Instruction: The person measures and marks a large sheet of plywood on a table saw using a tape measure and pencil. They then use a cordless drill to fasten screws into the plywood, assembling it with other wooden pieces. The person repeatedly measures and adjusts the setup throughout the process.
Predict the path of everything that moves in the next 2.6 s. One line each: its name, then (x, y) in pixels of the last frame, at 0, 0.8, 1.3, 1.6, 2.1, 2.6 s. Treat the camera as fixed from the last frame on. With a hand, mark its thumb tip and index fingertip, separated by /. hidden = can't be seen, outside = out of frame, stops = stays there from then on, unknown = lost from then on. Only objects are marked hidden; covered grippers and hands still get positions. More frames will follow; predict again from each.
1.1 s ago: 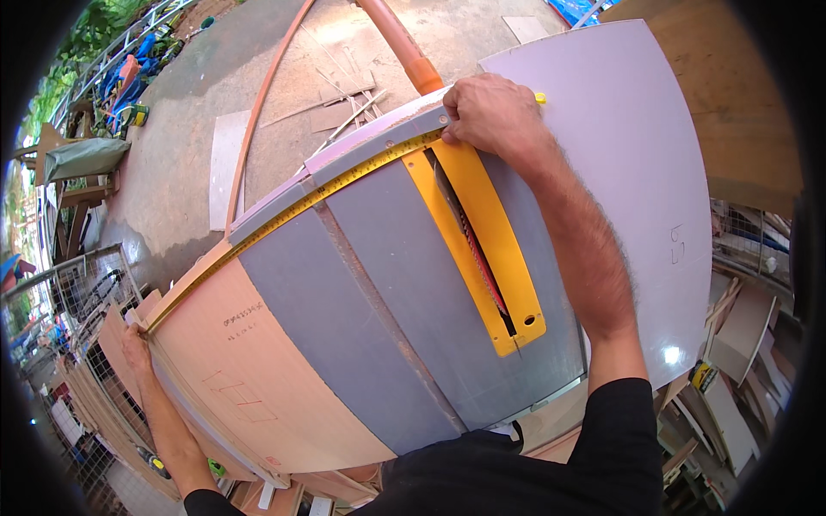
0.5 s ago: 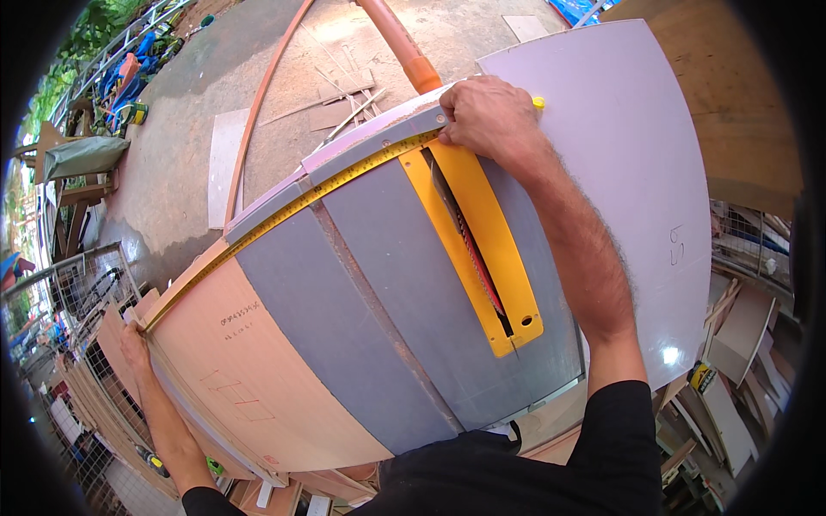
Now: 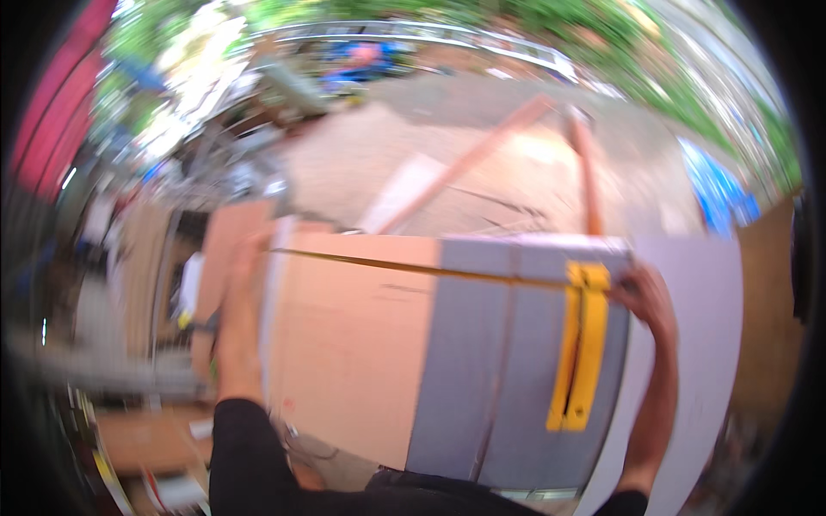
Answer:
black tape measure with yellow blade: (452, 273) (372, 457) (249, 358) (258, 358) (245, 366) (245, 366)
left hand: (265, 241)/(263, 248) (387, 467)/(359, 442) (255, 361)/(234, 352) (263, 361)/(244, 348) (273, 419)/(262, 413) (313, 451)/(302, 444)
right hand: (608, 295)/(619, 282) (343, 434)/(354, 412) (387, 472)/(393, 474) (388, 473)/(393, 476) (407, 504)/(407, 503) outside

